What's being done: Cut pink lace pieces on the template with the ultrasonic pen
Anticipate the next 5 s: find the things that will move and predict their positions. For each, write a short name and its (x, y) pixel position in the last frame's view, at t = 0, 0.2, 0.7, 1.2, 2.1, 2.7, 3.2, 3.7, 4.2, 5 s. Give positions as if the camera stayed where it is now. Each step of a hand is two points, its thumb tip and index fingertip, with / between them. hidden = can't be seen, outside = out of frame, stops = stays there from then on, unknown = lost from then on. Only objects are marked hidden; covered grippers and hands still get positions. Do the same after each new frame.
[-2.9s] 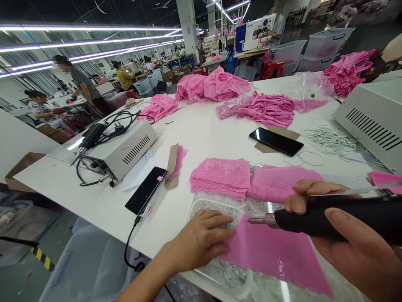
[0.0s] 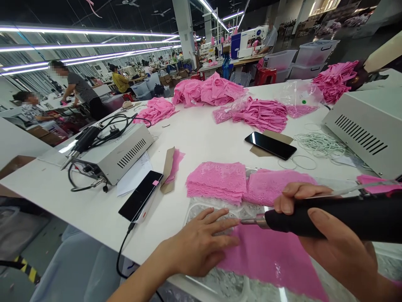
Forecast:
black ultrasonic pen: (330, 218) (325, 227) (319, 229) (308, 240) (352, 229) (338, 251) (294, 261) (325, 245) (357, 228) (385, 227)
left hand: (225, 257)/(241, 246) (223, 258)/(233, 241) (224, 258)/(229, 244) unknown
right hand: (301, 204)/(300, 202) (295, 211)/(293, 211) (288, 211)/(290, 216) (285, 226)/(283, 223) (324, 207)/(328, 203) (324, 234)/(317, 225) (265, 250)/(263, 243) unknown

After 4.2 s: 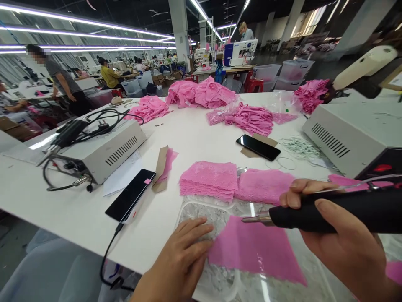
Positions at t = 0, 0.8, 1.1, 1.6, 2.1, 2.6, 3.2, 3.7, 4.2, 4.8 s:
black ultrasonic pen: (332, 213) (352, 213) (352, 211) (352, 210) (353, 210) (381, 211) (380, 209) outside outside outside
left hand: (202, 251)/(217, 245) (226, 249)/(240, 236) (230, 252)/(243, 237) (245, 254)/(251, 237) (238, 254)/(250, 236) (238, 251)/(250, 236) (236, 251)/(251, 237) (235, 247)/(251, 235) (235, 246)/(251, 234) outside/(296, 281)
right hand: (308, 198)/(309, 196) (312, 200)/(310, 197) (312, 197)/(310, 195) (318, 197)/(311, 195) (311, 197)/(308, 200) (342, 197)/(335, 198) (337, 195)/(331, 197) (361, 191)/(360, 193) (382, 197)/(377, 197) outside

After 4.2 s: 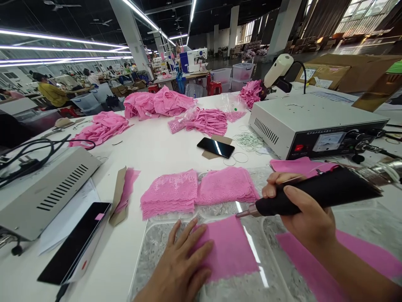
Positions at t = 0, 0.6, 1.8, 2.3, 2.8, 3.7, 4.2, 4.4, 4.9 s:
black ultrasonic pen: (315, 191) (341, 206) (356, 215) (377, 213) outside outside outside outside outside
left hand: (202, 262)/(214, 243) outside/(255, 275) outside/(261, 287) outside/(261, 286) outside/(320, 294) outside outside outside outside
right hand: (283, 185)/(282, 185) (312, 201)/(304, 198) (324, 217)/(314, 213) (339, 211)/(327, 205) (388, 204)/(369, 199) (400, 205)/(380, 200) outside/(397, 218) outside/(397, 221) outside

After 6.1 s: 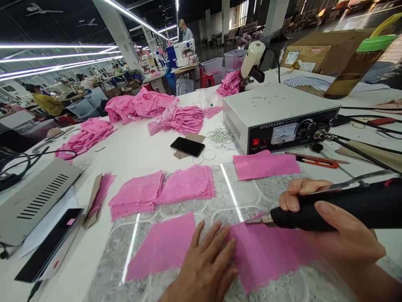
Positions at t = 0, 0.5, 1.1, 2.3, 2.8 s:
black ultrasonic pen: (335, 209) (335, 208) (362, 202) (379, 195) outside
left hand: (235, 266)/(237, 241) (235, 267)/(237, 241) (234, 263)/(235, 240) (233, 262)/(233, 241) (226, 256)/(228, 239)
right hand: (313, 200)/(308, 197) (309, 199)/(306, 198) (339, 194)/(333, 190) (348, 188)/(343, 184) (372, 184)/(367, 185)

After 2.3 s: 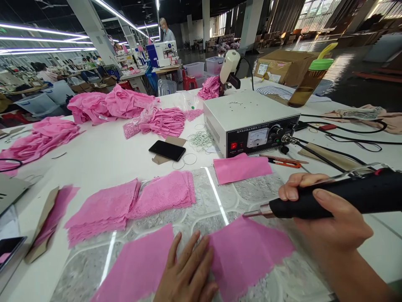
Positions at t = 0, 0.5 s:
black ultrasonic pen: (333, 197) (369, 196)
left hand: (214, 276)/(214, 252) (207, 269)/(209, 250)
right hand: (310, 191)/(306, 187) (327, 187)/(324, 188)

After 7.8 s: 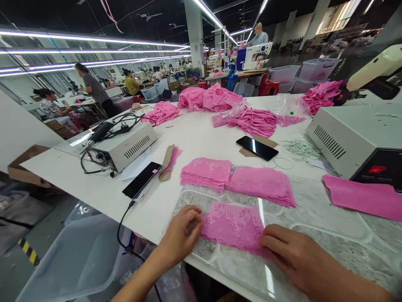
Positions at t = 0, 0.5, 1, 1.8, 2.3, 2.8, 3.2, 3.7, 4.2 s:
pink lace piece: (237, 232) (237, 231) (226, 194) hidden hidden hidden hidden hidden hidden
pink lace piece: (232, 226) (238, 228) (227, 191) (203, 168) stops
pink fabric piece: hidden hidden hidden (255, 179) (255, 176) (266, 178) (258, 180) (240, 231) (241, 233)
left hand: (201, 223)/(202, 229) (201, 239)/(208, 231) (199, 172)/(197, 175) (234, 191)/(234, 191) (238, 180)/(237, 176) (255, 184)/(253, 183) (228, 189)/(238, 187) (205, 223)/(212, 224) (231, 189)/(232, 189)
right hand: (269, 244)/(261, 255) (275, 254)/(263, 256) (252, 179)/(257, 188) (277, 195)/(272, 194) (279, 184)/(279, 191) (282, 182)/(280, 188) (292, 192)/(287, 194) (272, 250)/(264, 259) (241, 187)/(241, 192)

